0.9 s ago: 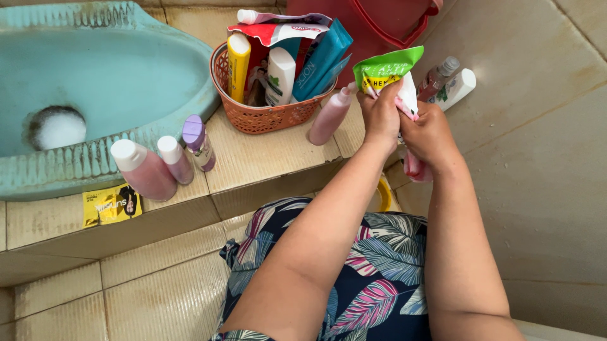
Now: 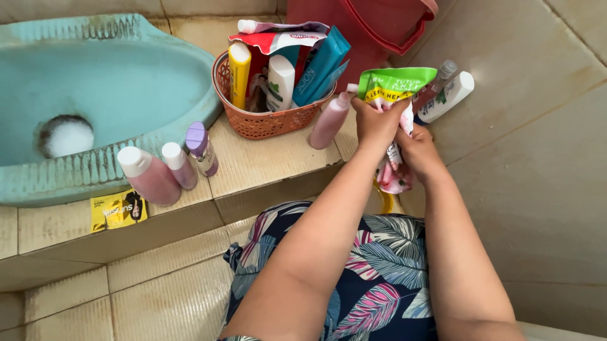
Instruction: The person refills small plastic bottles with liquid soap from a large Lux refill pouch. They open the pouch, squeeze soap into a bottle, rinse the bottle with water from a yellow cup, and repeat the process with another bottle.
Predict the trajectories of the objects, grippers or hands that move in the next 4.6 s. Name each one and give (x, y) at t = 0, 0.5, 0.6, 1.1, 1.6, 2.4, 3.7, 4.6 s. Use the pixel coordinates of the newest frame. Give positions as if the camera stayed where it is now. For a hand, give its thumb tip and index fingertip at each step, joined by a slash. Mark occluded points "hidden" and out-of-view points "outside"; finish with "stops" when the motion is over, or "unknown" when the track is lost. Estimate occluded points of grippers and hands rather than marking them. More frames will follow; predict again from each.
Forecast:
pink and green Lux refill pouch: (393, 123) (390, 130) (391, 130) (389, 134) (386, 129) (389, 132) (380, 86) (380, 86)
uncapped pale pink plastic bottle: (329, 121) (329, 121) (329, 121) (333, 119) (335, 123) (333, 125) (328, 91) (349, 100)
left hand: (410, 101)/(371, 98) (411, 121)/(359, 104) (411, 136)/(357, 112) (342, 139)/(317, 105) (341, 136)/(338, 111) (344, 136)/(339, 127) (347, 103)/(343, 93) (364, 115)/(362, 100)
right hand: (390, 125)/(389, 134) (384, 134)/(384, 137) (385, 131)/(386, 139) (387, 129)/(388, 139) (388, 125)/(386, 138) (392, 131)/(390, 141) (362, 123)/(382, 96) (385, 67)/(385, 46)

